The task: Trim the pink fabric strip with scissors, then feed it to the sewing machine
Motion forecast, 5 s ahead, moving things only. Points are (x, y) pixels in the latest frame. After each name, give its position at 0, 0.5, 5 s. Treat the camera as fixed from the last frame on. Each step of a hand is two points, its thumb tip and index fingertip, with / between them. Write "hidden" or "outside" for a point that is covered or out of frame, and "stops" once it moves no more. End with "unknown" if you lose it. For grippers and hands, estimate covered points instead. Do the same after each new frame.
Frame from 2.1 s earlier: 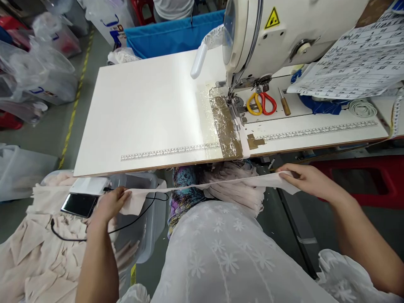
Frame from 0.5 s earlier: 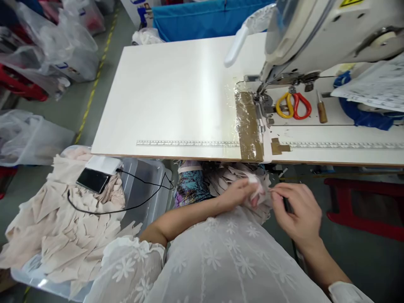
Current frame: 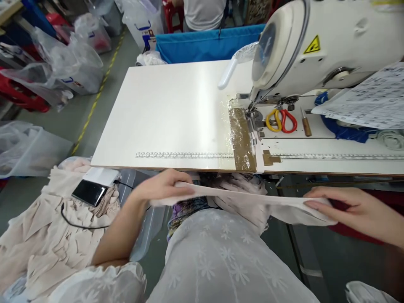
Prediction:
pale pink fabric strip: (237, 196) (246, 133) (252, 150)
left hand: (196, 191)/(190, 195) (142, 137)/(146, 134) (197, 169)/(197, 154)
right hand: (309, 203)/(306, 207) (365, 151)/(354, 143) (308, 166)/(315, 150)

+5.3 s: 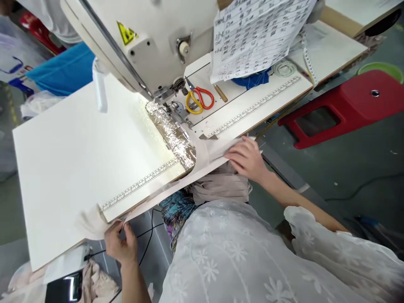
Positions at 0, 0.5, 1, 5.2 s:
pale pink fabric strip: (178, 183) (190, 178) hidden hidden
pale pink fabric strip: hidden hidden (207, 195) (182, 156)
left hand: (127, 220)/(125, 220) (172, 202)/(175, 199) (219, 196)/(222, 210) (148, 200)/(137, 187)
right hand: (229, 157)/(224, 158) (217, 173)/(218, 177) (212, 184)/(206, 188) (241, 125)/(242, 111)

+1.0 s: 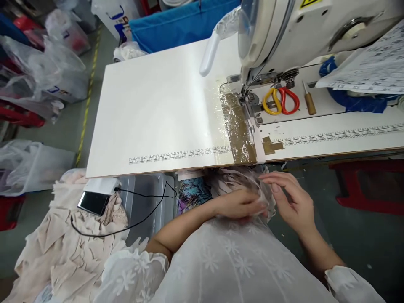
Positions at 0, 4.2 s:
pale pink fabric strip: (256, 195) (242, 146)
left hand: (272, 204)/(263, 217) (189, 170)/(186, 154)
right hand: (269, 188)/(259, 188) (325, 145)/(334, 130)

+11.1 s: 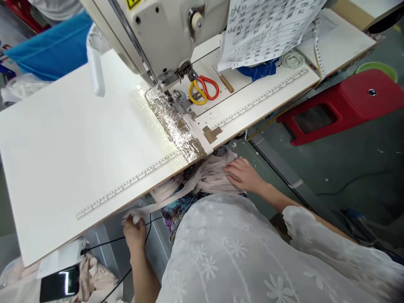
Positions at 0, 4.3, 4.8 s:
right hand: (227, 175)/(222, 172) (253, 106)/(251, 98) (261, 102)/(258, 91)

